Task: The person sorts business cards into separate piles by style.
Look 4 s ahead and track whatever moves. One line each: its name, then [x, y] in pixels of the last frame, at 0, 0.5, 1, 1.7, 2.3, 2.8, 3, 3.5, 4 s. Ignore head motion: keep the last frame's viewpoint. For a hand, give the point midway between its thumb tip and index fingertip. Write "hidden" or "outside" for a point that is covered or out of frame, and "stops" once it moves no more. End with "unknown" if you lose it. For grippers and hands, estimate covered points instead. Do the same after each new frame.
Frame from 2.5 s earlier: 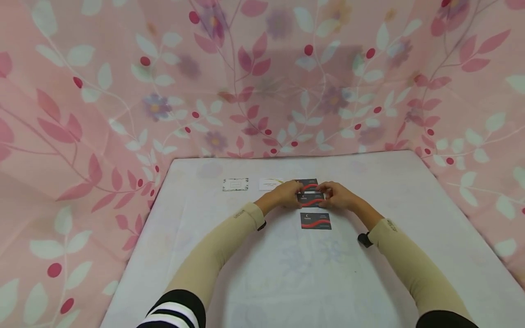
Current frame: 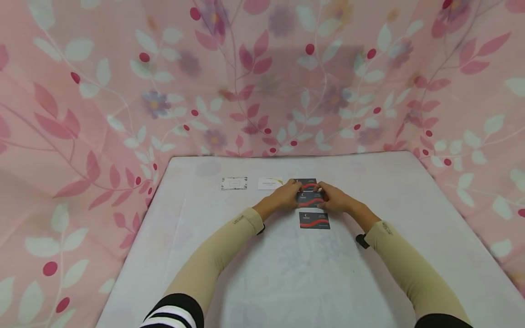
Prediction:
dark business card with red wave: [311, 200] [311, 198] [311, 191] [308, 188] [307, 184] stops
left hand: [301, 200] [302, 198] [303, 192] [300, 189] stops
right hand: [315, 199] [317, 194] [317, 190] [313, 189] [311, 185] stops

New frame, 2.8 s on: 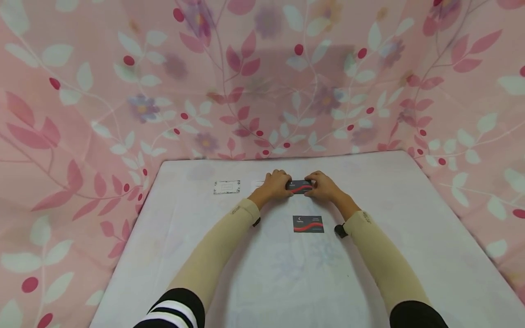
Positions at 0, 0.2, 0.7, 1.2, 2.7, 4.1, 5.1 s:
left hand: [291, 188] [291, 189] [291, 188] [290, 189] [292, 196] [295, 223] [295, 225]
right hand: [304, 187] [304, 187] [305, 187] [304, 187] [310, 190] [314, 218] [314, 227]

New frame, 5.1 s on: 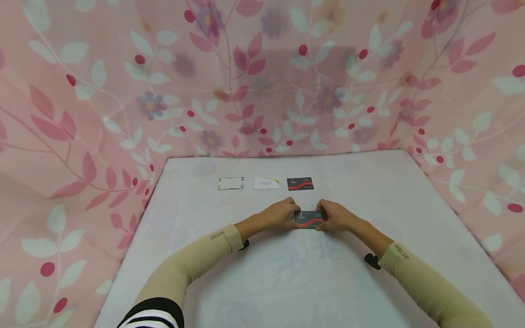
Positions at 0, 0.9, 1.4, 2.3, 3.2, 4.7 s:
dark business card with red wave: [309, 220] [305, 210] [305, 205] [303, 181] stops
left hand: [297, 220] [297, 213] [297, 206] [295, 183] [293, 187] [291, 187]
right hand: [316, 222] [310, 209] [309, 206] [305, 182] stops

